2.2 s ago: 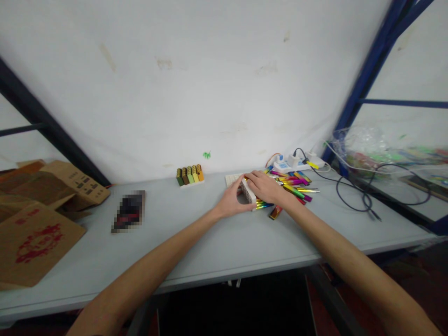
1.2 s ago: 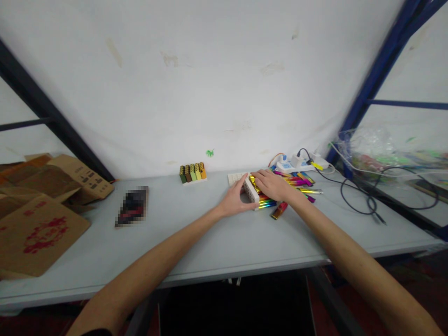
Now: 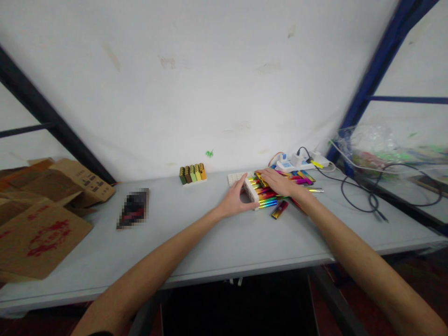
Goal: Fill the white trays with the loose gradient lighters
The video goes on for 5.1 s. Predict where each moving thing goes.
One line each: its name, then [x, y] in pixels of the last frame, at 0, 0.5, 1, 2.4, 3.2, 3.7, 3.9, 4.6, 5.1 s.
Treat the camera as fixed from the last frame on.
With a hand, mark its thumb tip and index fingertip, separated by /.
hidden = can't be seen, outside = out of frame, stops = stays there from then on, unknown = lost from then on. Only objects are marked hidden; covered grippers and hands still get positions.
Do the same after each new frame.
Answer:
left hand: [259, 206]/[247, 173] [259, 206]/[248, 173] [259, 206]/[247, 173] [259, 206]/[248, 173] [260, 207]/[249, 174] [260, 208]/[254, 178] [260, 208]/[253, 178] [261, 210]/[256, 180] [262, 210]/[249, 173]
right hand: [263, 177]/[254, 175] [266, 177]/[259, 176] [267, 175]/[262, 180] [270, 170]/[266, 167] [268, 178]/[269, 179] [277, 176]/[273, 174] [275, 180]/[273, 181] [265, 176]/[270, 184] [255, 180]/[248, 180]

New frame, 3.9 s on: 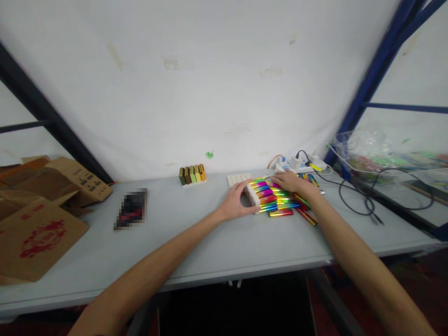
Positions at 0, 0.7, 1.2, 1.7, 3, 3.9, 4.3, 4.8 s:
left hand: [260, 210]/[253, 180] [261, 211]/[256, 182] [262, 212]/[250, 175] [260, 212]/[251, 177] [261, 212]/[252, 178] [260, 211]/[251, 177] [260, 211]/[251, 177] [251, 209]/[246, 178]
right hand: [274, 182]/[273, 184] [264, 178]/[270, 186] [255, 182]/[248, 182] [252, 189]/[245, 183] [266, 180]/[260, 183] [252, 191]/[249, 190] [253, 194]/[245, 186] [256, 190]/[251, 188]

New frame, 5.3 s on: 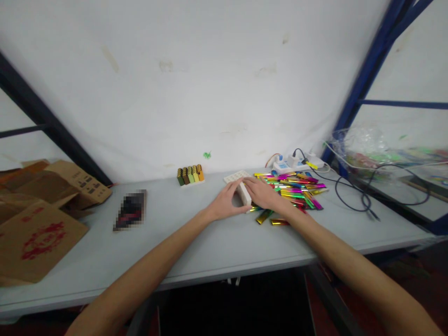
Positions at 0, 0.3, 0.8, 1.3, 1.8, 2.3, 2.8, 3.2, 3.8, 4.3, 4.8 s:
white slotted tray: [245, 194] [245, 194] [225, 201] [194, 201] [208, 190] [199, 190] [219, 206] [218, 201] [212, 202] stops
white slotted tray: [237, 176] [237, 176] [237, 176] [237, 176] [236, 180] [223, 188] [212, 192] [204, 190] stops
left hand: [249, 208]/[244, 179] [250, 208]/[245, 180] [229, 213]/[227, 184] [199, 218]/[195, 202] [213, 199]/[209, 192] [201, 198]/[200, 194] [218, 218]/[220, 209] [218, 212]/[224, 193] [213, 213]/[215, 194] stops
right hand: [248, 189]/[241, 184] [247, 194]/[241, 187] [246, 192]/[241, 189] [245, 191]/[240, 190] [236, 187]/[236, 185] [225, 196]/[226, 192] [217, 193]/[215, 196] [245, 170]/[243, 173] [264, 182]/[263, 179] [262, 181]/[259, 178] [258, 174]/[259, 172]

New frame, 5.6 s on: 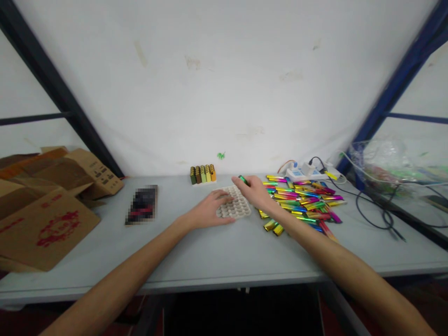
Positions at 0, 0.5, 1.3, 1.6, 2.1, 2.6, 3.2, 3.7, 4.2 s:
white slotted tray: [233, 208] [233, 208] [235, 212] [236, 211] [235, 211] [235, 210] [233, 205] [232, 196] [236, 199]
white slotted tray: [230, 192] [230, 192] [230, 192] [230, 192] [230, 192] [230, 192] [235, 190] [231, 182] [236, 184]
green-gold gradient lighter: [244, 180] [251, 182] [233, 193] [223, 193] [222, 197] [221, 196] [219, 193] [219, 186] [223, 187]
left hand: [233, 221]/[235, 200] [233, 222]/[235, 198] [231, 201]/[228, 195] [224, 196]/[224, 190] [225, 201]/[222, 196] [224, 201]/[221, 196] [222, 197]/[219, 193] [221, 190]/[219, 187] [225, 191]/[223, 188]
right hand: [233, 177]/[245, 189] [241, 180]/[248, 189] [228, 195]/[232, 194] [236, 191]/[235, 190] [238, 194]/[239, 197] [273, 182]/[279, 181] [265, 185]/[262, 184] stops

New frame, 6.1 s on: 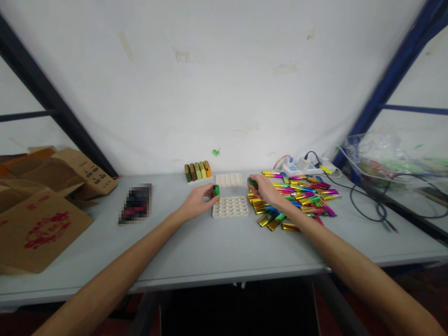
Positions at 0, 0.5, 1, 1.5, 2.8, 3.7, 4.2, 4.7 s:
green-gold gradient lighter: [252, 184] [242, 178] [228, 197] [218, 199] [214, 194] stops
red-gold gradient lighter: hidden hidden hidden hidden [308, 199] [286, 192] [253, 178] [253, 178]
right hand: [248, 176]/[255, 188] [244, 175]/[238, 183] [229, 195]/[228, 191] [222, 199]/[218, 195] [302, 202]/[313, 208] [278, 196]/[281, 202] [243, 175]/[255, 184] [245, 178]/[248, 183]

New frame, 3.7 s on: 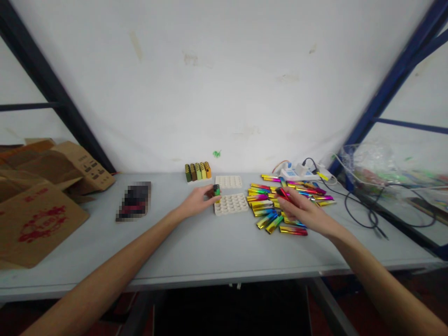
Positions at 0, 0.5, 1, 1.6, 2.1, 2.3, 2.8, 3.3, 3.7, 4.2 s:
red-gold gradient lighter: [286, 195] [253, 180] [254, 181] [227, 195] [223, 199] [220, 200] stops
magenta-gold gradient lighter: hidden hidden hidden hidden hidden hidden hidden [263, 196] [262, 189] [253, 194]
left hand: [222, 197]/[218, 198] [221, 197]/[218, 198] [222, 198]/[220, 197] [216, 201]/[222, 193] [208, 203]/[222, 197] [210, 203]/[223, 197] [223, 199]/[223, 196] stops
right hand: [278, 199]/[280, 206] [244, 177]/[256, 187] [245, 180]/[249, 185] [230, 195]/[231, 198] [222, 200]/[224, 203] [220, 200]/[221, 202] [224, 198]/[227, 200] [259, 199]/[261, 198] [257, 191]/[258, 190] [250, 179]/[249, 187]

